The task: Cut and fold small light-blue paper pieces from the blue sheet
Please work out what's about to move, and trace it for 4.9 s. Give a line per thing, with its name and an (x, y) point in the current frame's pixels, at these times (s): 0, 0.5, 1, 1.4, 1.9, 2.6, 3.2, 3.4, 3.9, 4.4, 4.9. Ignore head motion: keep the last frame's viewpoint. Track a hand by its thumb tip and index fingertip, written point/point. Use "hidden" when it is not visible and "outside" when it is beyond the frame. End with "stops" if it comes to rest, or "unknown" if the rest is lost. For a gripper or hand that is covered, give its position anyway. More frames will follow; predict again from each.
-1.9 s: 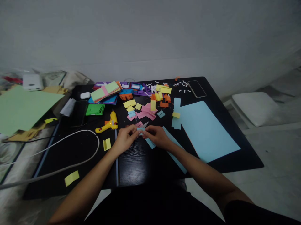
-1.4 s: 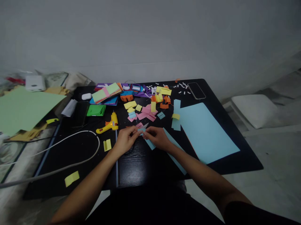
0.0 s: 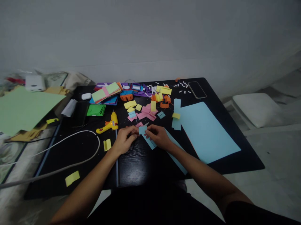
small folded light-blue paper piece: (142, 130) (144, 129) (143, 129) (144, 129) (143, 128) (138, 118) stops
short light-blue paper strip: (150, 142) (150, 142) (150, 142) (150, 142) (150, 142) (150, 142) (146, 133) (147, 131) (147, 134) (142, 131) (144, 131)
black-handled scissors: (138, 133) (138, 133) (138, 133) (138, 133) (139, 132) (141, 129) (139, 127) stops
left hand: (136, 135)/(139, 135) (127, 136)/(125, 141) (133, 130)/(134, 139) (134, 130)/(126, 145) (141, 130)/(138, 136) (139, 126)/(140, 126) (139, 129)/(140, 128) (141, 131)/(143, 124) (143, 132)/(143, 123) (142, 128)/(140, 123) (145, 133)/(148, 131)
right hand: (144, 131)/(146, 134) (145, 130)/(147, 132) (146, 129)/(147, 132) (146, 129)/(147, 132) (144, 130)/(146, 132) (145, 134)/(147, 127) (149, 129)/(148, 131) (146, 128)/(147, 129) (145, 130)/(146, 127) (142, 135)/(145, 135) (148, 130)/(143, 128)

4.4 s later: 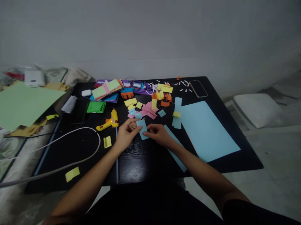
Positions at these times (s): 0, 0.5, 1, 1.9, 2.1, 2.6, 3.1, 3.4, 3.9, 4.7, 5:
short light-blue paper strip: (143, 129) (145, 129) (148, 133) (146, 129) (146, 129) (148, 132) (149, 133) (148, 131) (145, 129) stops
left hand: (142, 126)/(140, 121) (145, 131)/(148, 129) (147, 137)/(150, 134) (146, 131)/(144, 135) (145, 130)/(143, 135) (147, 134)/(145, 140) (148, 135)/(147, 141) (148, 132)/(146, 139) (146, 129)/(144, 135) (143, 129)/(144, 124) (142, 128)/(142, 122)
right hand: (142, 134)/(145, 133) (149, 128)/(143, 126) (147, 128)/(148, 119) (146, 128)/(146, 126) (146, 129)/(146, 125) (145, 128)/(146, 127) (145, 129)/(147, 128) (147, 128)/(146, 126) (148, 125)/(145, 125) (145, 129)/(144, 126) (144, 130)/(146, 125)

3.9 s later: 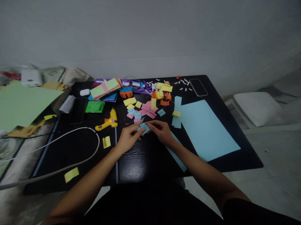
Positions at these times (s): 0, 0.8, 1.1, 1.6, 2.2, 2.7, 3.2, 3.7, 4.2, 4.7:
left hand: (145, 129)/(144, 135) (143, 128)/(143, 124) (142, 127)/(142, 122) (142, 128)/(142, 125) (142, 128)/(142, 126) (143, 129)/(144, 126) stops
right hand: (147, 125)/(144, 124) (144, 129)/(144, 125) (144, 130)/(145, 125) (144, 129)/(146, 124) (145, 129)/(146, 125) stops

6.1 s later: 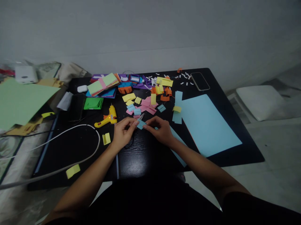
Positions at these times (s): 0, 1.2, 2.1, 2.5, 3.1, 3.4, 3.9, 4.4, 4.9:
short light-blue paper strip: (141, 124) (142, 124) (142, 123) (142, 123) (143, 123) (143, 126) (145, 125) (143, 132) (142, 134)
left hand: (138, 122)/(138, 124) (138, 122)/(138, 123) (140, 121)/(137, 124) (140, 121)/(137, 125) (141, 122)/(138, 125) (141, 123)/(139, 125) (142, 126)/(140, 128) stops
right hand: (143, 126)/(147, 125) (142, 127)/(146, 122) (145, 123)/(150, 118) (144, 123)/(150, 118) (145, 123)/(147, 125) (144, 124)/(146, 125) (147, 121)/(148, 122) (143, 127)/(145, 127) (143, 129)/(144, 129)

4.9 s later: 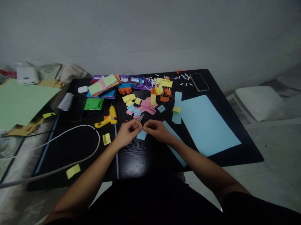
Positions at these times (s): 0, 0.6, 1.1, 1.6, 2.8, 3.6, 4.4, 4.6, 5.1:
short light-blue paper strip: (142, 134) (143, 133) (141, 133) (140, 134) (142, 126) stops
left hand: (142, 127)/(141, 129) (140, 125)/(139, 126) (141, 126)/(140, 128) (141, 129)/(140, 129) (140, 129)/(143, 122) (140, 125)/(143, 124) stops
right hand: (143, 129)/(144, 130) (143, 128)/(144, 129) (143, 128)/(144, 129) (144, 130)/(144, 130) (144, 127)/(143, 120) (145, 124)/(144, 122) stops

